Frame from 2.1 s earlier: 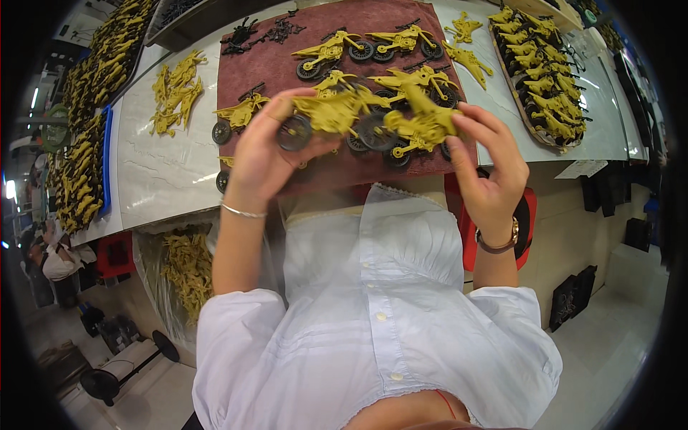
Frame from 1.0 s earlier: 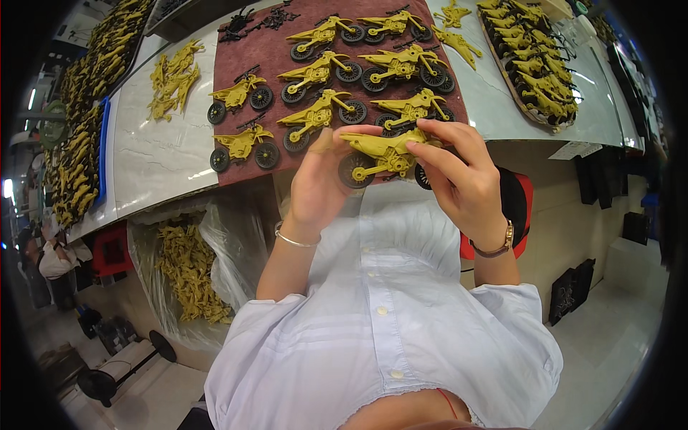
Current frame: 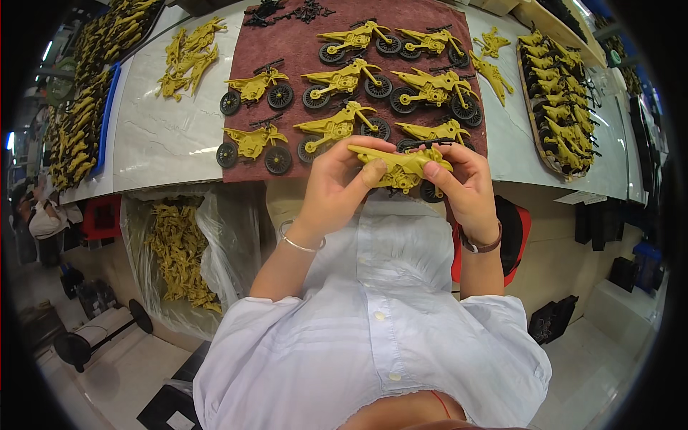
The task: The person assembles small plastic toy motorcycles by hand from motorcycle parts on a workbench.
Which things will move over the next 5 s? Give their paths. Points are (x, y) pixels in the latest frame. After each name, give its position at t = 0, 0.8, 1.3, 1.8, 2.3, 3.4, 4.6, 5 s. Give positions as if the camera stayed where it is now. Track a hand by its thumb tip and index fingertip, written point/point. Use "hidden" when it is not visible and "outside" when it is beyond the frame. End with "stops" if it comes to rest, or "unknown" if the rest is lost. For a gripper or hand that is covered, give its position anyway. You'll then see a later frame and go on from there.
yellow toy motorcycle: (401, 174) (414, 160) (411, 160) (407, 160) (412, 164) (413, 170) (404, 181) (385, 191)
yellow plastic body shell: (396, 161) (425, 141) (421, 143) (417, 142) (426, 151) (430, 154) (416, 173) (387, 183)
left hand: (383, 166)/(388, 145) (384, 168)/(388, 160) (382, 168)/(381, 150) (378, 167)/(379, 154) (387, 183)/(383, 163) (383, 180)/(385, 166) (385, 193)/(384, 169) (381, 195)/(381, 164)
right hand: (426, 170)/(418, 151) (420, 183)/(425, 154) (417, 183)/(424, 157) (413, 182)/(419, 156) (411, 185)/(416, 158) (404, 183)/(407, 166) (390, 200)/(396, 177) (380, 208)/(386, 187)

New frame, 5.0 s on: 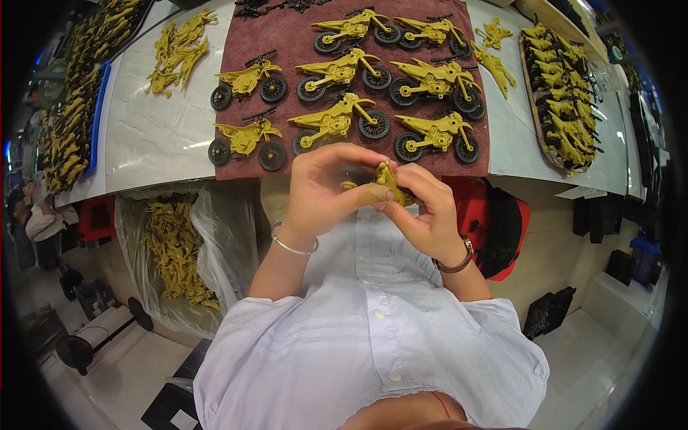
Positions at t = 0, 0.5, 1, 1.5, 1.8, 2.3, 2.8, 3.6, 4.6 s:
yellow toy motorcycle: (385, 186) (392, 182) (389, 182) (395, 179) (391, 179) (372, 174) (301, 85) (334, 70) (334, 70)
yellow plastic body shell: (387, 177) (382, 174) (376, 184) (380, 185) (373, 182) (363, 177) (288, 80) (326, 65) (326, 65)
yellow toy motorcycle: (247, 82) (247, 82) (247, 82) (247, 82) (247, 82) (247, 82) (247, 82) (247, 82) (250, 96)
yellow plastic body shell: (493, 66) (493, 66) (493, 66) (493, 66) (493, 66) (493, 66) (497, 83) (515, 96) (508, 147)
left hand: (382, 192)/(382, 161) (368, 180)/(358, 141) (384, 203)/(387, 166) (388, 196)/(389, 166) (391, 199)/(392, 159) (376, 187)/(377, 148) (308, 91)/(298, 61) (230, 88)/(220, 78) (200, 104)/(243, 83)
right hand: (381, 205)/(386, 183) (402, 199)/(415, 157) (399, 200)/(411, 156) (401, 194)/(412, 161) (405, 191)/(413, 160) (491, 93)/(511, 74) (507, 104)/(515, 95) (523, 124)/(525, 122) (535, 153)/(525, 131)

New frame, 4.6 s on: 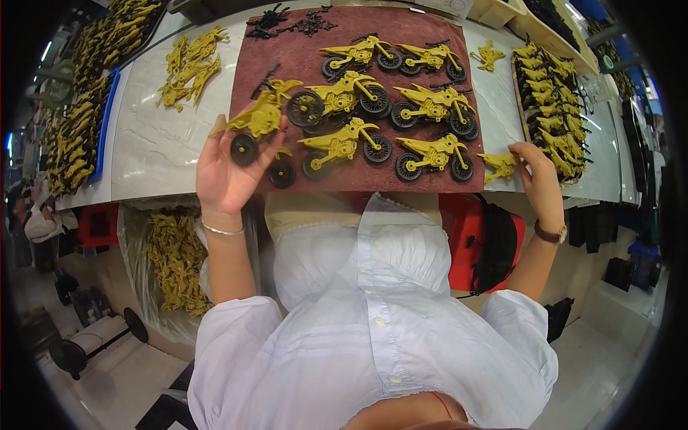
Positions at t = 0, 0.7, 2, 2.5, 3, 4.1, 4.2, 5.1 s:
yellow toy motorcycle: (264, 116) (391, 188) (399, 193) (397, 199) (403, 171) (403, 180) (404, 179) (391, 204)
yellow plastic body shell: (500, 164) (380, 180) (391, 185) (389, 190) (405, 153) (412, 166) (413, 164) (383, 195)
left hand: (217, 120)/(258, 103) (350, 180)/(376, 166) (387, 193)/(393, 177) (384, 197)/(392, 182) (386, 197)/(385, 177) (372, 190)/(384, 188) (372, 191)/(381, 189) (378, 203)/(374, 165)
right hand: (526, 168)/(517, 148) (429, 189)/(421, 165) (432, 184)/(440, 160) (426, 187)/(421, 176) (417, 194)/(423, 165) (396, 200)/(406, 186) (397, 199)/(406, 185) (391, 223)/(399, 184)

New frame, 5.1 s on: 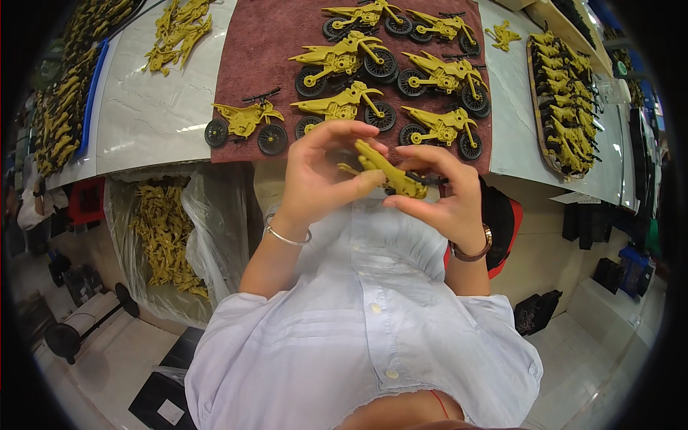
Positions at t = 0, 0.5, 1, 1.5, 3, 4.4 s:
yellow toy motorcycle: (393, 180) (397, 160) (396, 174) (375, 160) (255, 46) (255, 46)
yellow plastic body shell: (386, 169) (383, 153) (379, 179) (364, 163) (246, 44) (246, 44)
yellow toy motorcycle: (245, 121) (245, 121) (245, 121) (245, 121) (244, 128) (383, 156)
yellow plastic body shell: (503, 35) (503, 35) (503, 35) (503, 35) (511, 104) (381, 142)
yellow toy motorcycle: (444, 74) (444, 74) (444, 74) (469, 81) (482, 94) (482, 94)
left hand: (380, 177)/(378, 135) (365, 169)/(358, 134) (387, 194)/(391, 165) (372, 174)/(386, 138) (216, 121)/(208, 117) (334, 124)/(371, 126)
right hand: (392, 201)/(404, 158) (418, 174)/(435, 130) (411, 187)/(418, 156) (502, 47)/(498, 33) (517, 122)/(523, 117) (420, 165)/(423, 145)

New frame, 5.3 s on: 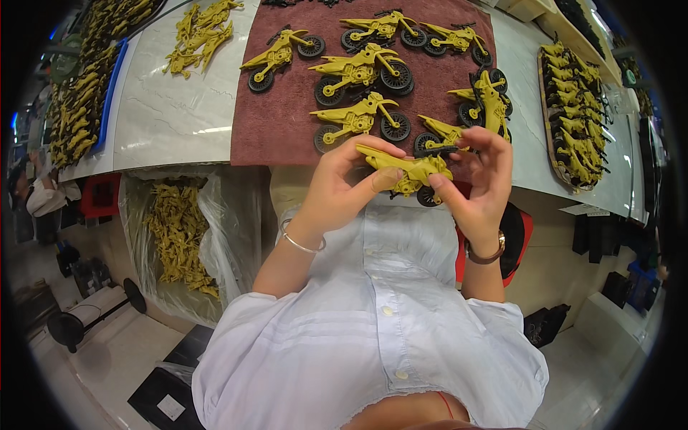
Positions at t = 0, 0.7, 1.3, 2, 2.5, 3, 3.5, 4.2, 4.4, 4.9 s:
yellow toy motorcycle: (409, 177) (414, 153) (414, 163) (414, 169) (404, 178) (397, 190) (399, 187) (393, 182) (393, 181) (373, 178)
yellow plastic body shell: (403, 166) (421, 132) (426, 145) (427, 150) (415, 164) (393, 181) (387, 180) (380, 187) (375, 183) (365, 174)
left hand: (400, 174)/(399, 155) (395, 173)/(394, 162) (388, 168)/(392, 161) (387, 182)/(389, 167) (385, 169)/(382, 141) (387, 191)/(385, 162) (378, 198)/(379, 164) (390, 203)/(396, 180) (396, 207)/(402, 181) (363, 186)/(380, 167)
right hand: (434, 176)/(461, 140) (434, 175)/(436, 151) (420, 185)/(425, 160) (422, 190)/(425, 163) (409, 199)/(414, 172) (406, 207)/(408, 182) (412, 201)/(424, 155) (407, 200)/(434, 155) (410, 191)/(435, 146) (483, 140)/(515, 124)

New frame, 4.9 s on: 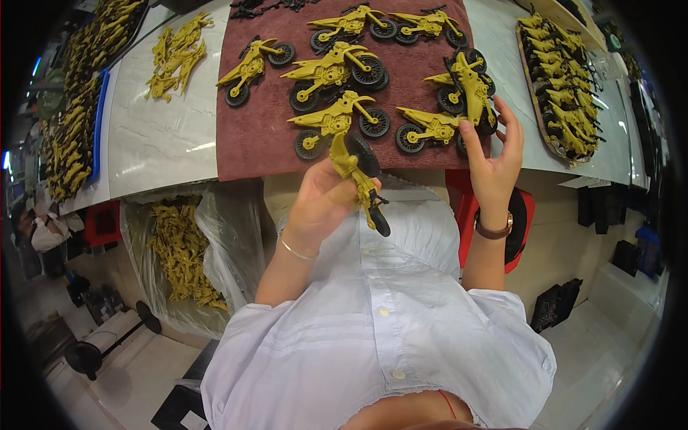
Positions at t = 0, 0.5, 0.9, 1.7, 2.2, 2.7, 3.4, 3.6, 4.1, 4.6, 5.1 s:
yellow toy motorcycle: (356, 177) (440, 148) (452, 133) (442, 127) (438, 123) (464, 123) (477, 101) (470, 101) (554, 66) (597, 77) (587, 77)
yellow plastic body shell: (346, 175) (430, 144) (445, 128) (435, 123) (429, 120) (459, 118) (469, 98) (461, 99) (551, 60) (594, 73) (585, 73)
yellow toy motorcycle: (473, 88) (478, 87) (556, 114) (573, 114) (583, 45) (571, 42) (569, 44) (574, 41) (630, 76) stops
yellow toy motorcycle: (435, 127) (435, 127) (435, 127) (435, 127) (435, 127) (435, 127) (467, 124) (460, 126) (541, 80) (589, 84) (581, 89)
yellow toy motorcycle: (451, 82) (451, 82) (451, 82) (451, 82) (451, 82) (451, 82) (461, 79) (456, 82) (541, 51) (592, 67) (584, 66)
left hand: (346, 187)/(363, 165) (428, 171)/(422, 152) (448, 160)/(436, 122) (433, 154)/(436, 127) (431, 153)/(426, 122) (458, 156)/(455, 123) (468, 135)/(468, 63) (464, 136)/(454, 62) (548, 107)/(537, 51) (592, 97)/(592, 57) (584, 57)/(583, 55)
right hand: (468, 124)/(499, 104) (461, 100)/(480, 83) (526, 113)/(545, 105) (543, 105)/(567, 101) (582, 34)/(596, 50) (564, 36)/(582, 48) (576, 50)/(589, 47) (585, 52)/(597, 46) (575, 120)/(582, 78) (603, 101)/(606, 91) (593, 105)/(599, 97)

